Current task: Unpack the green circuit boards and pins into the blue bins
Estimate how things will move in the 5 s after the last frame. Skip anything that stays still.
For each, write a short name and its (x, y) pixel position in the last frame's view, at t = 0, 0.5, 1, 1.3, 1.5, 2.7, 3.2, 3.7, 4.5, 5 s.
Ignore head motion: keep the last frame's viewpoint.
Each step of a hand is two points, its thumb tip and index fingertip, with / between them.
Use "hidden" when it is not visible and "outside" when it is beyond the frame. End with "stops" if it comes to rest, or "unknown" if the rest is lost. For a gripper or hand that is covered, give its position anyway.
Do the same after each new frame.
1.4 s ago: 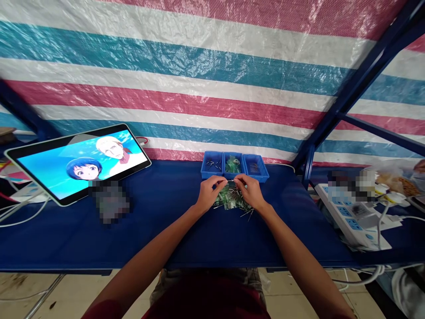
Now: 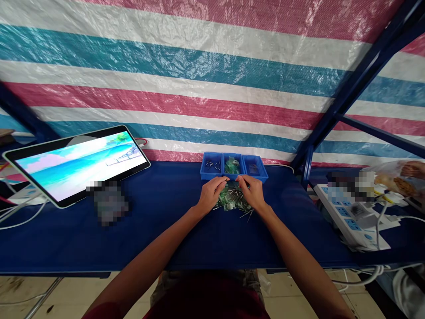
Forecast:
left hand: (226, 183)/(230, 180) (225, 181)/(224, 180) (228, 184)/(227, 183) (227, 184)/(228, 185) (225, 182)/(223, 191) (227, 185)/(229, 185) (224, 181)/(222, 178) (222, 180)/(223, 183) (223, 181)/(223, 185) (233, 190)/(234, 184)
right hand: (239, 177)/(235, 183) (229, 188)/(228, 185) (234, 182)/(232, 187) (234, 181)/(234, 191) (231, 185)/(230, 183) (238, 179)/(233, 181) (230, 186)/(229, 189) (259, 165)/(256, 166) (242, 177)/(241, 179) (239, 178)/(238, 180)

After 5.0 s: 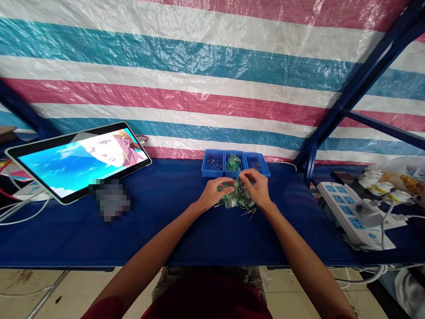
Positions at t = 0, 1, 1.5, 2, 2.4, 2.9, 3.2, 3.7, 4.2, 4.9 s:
green circuit board in clear bag: (238, 183) (231, 177) stops
left hand: (235, 188)/(236, 182) (229, 180)/(229, 171) (229, 179)/(228, 185) (222, 174)/(226, 174) (230, 179)/(225, 185) (232, 182)/(228, 174) (230, 179)/(226, 184) (222, 172)/(224, 169) (226, 175)/(224, 174) (225, 175)/(228, 179)
right hand: (240, 175)/(240, 178) (240, 178)/(235, 178) (241, 179)/(233, 170) (237, 178)/(235, 180) (242, 177)/(236, 166) (237, 178)/(235, 180) (242, 177)/(235, 169) (238, 177)/(235, 180) stops

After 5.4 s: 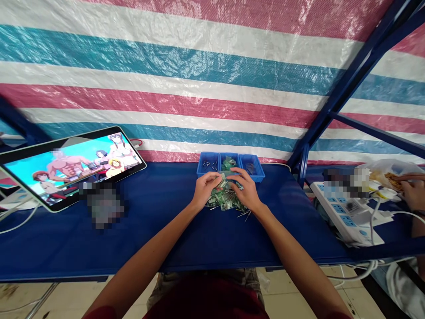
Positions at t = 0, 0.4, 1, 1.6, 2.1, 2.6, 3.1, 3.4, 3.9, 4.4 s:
green circuit board in clear bag: (224, 180) (227, 179) (227, 180) (226, 179) (228, 166) hidden hidden hidden hidden hidden
left hand: (221, 177)/(221, 178) (225, 182)/(223, 181) (224, 180)/(222, 179) (223, 179)/(219, 172) (208, 170)/(210, 176) (221, 190)/(218, 187) (216, 199)/(211, 192) (215, 190)/(213, 189) (219, 178)/(220, 181) (227, 183)/(223, 173)
right hand: (232, 182)/(226, 180) (235, 179)/(231, 175) (236, 178)/(230, 171) (236, 181)/(228, 176) (232, 183)/(233, 186) (236, 176)/(235, 173) (233, 178)/(231, 178) (234, 178)/(231, 178) (230, 181)/(226, 179) (230, 181)/(231, 184)

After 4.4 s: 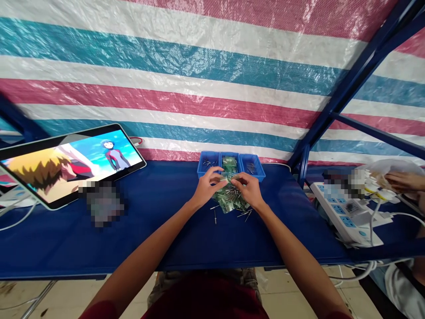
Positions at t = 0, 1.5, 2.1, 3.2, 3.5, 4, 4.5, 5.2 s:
green circuit board in clear bag: (226, 179) (227, 178) (226, 180) (225, 181) (227, 180) (224, 178) (226, 178) (231, 164)
left hand: (228, 183)/(223, 172) (226, 182)/(223, 173) (221, 176)/(226, 182) (221, 177)/(223, 176) (226, 184)/(224, 187) (223, 179)/(221, 179) (222, 179)/(220, 177) (213, 172)/(212, 180)
right hand: (231, 181)/(231, 184) (237, 177)/(233, 170) (234, 180)/(231, 179) (234, 183)/(226, 180) (232, 180)/(229, 179) (234, 183)/(226, 180) (235, 181)/(229, 172) (240, 171)/(239, 167)

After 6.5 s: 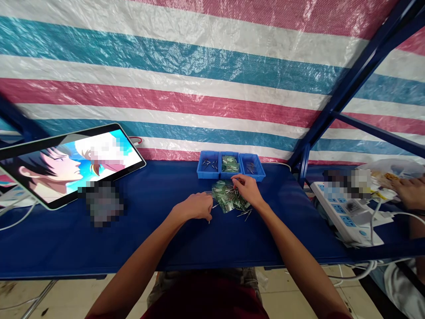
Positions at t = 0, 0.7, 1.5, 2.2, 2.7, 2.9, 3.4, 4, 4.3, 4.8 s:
thin metal pin: (210, 219) (221, 184) (227, 178) (228, 179) (229, 176) (225, 174) (218, 172) hidden hidden hidden
left hand: (209, 221)/(206, 220) (219, 191)/(222, 191) (224, 178)/(224, 180) (226, 178)/(225, 178) (225, 177)/(225, 175) (224, 176)/(224, 176) (219, 174)/(218, 172) (222, 184)/(224, 176) (226, 215)/(229, 185) (223, 204)/(227, 185)
right hand: (234, 180)/(230, 181) (231, 181)/(227, 182) (231, 179)/(230, 181) (232, 179)/(230, 182) (235, 176)/(232, 179) (236, 176)/(233, 178) (238, 175)/(232, 174) (235, 178)/(231, 177) (235, 216)/(233, 188) (232, 208)/(231, 184)

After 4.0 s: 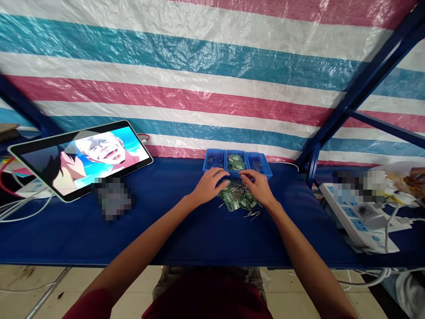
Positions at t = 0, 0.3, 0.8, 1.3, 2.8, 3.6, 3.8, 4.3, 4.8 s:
left hand: (228, 182)/(230, 174) (231, 213)/(235, 184) (228, 202)/(233, 183) (227, 197)/(231, 181) (225, 192)/(228, 181) (222, 173)/(223, 175) (222, 173)/(223, 176) (230, 178)/(229, 171) (234, 177)/(235, 178)
right hand: (241, 176)/(237, 175) (240, 215)/(238, 186) (237, 206)/(236, 182) (234, 198)/(235, 179) (237, 197)/(236, 178) (234, 181)/(233, 184) (235, 181)/(233, 183) (237, 170)/(236, 171) (239, 175)/(240, 175)

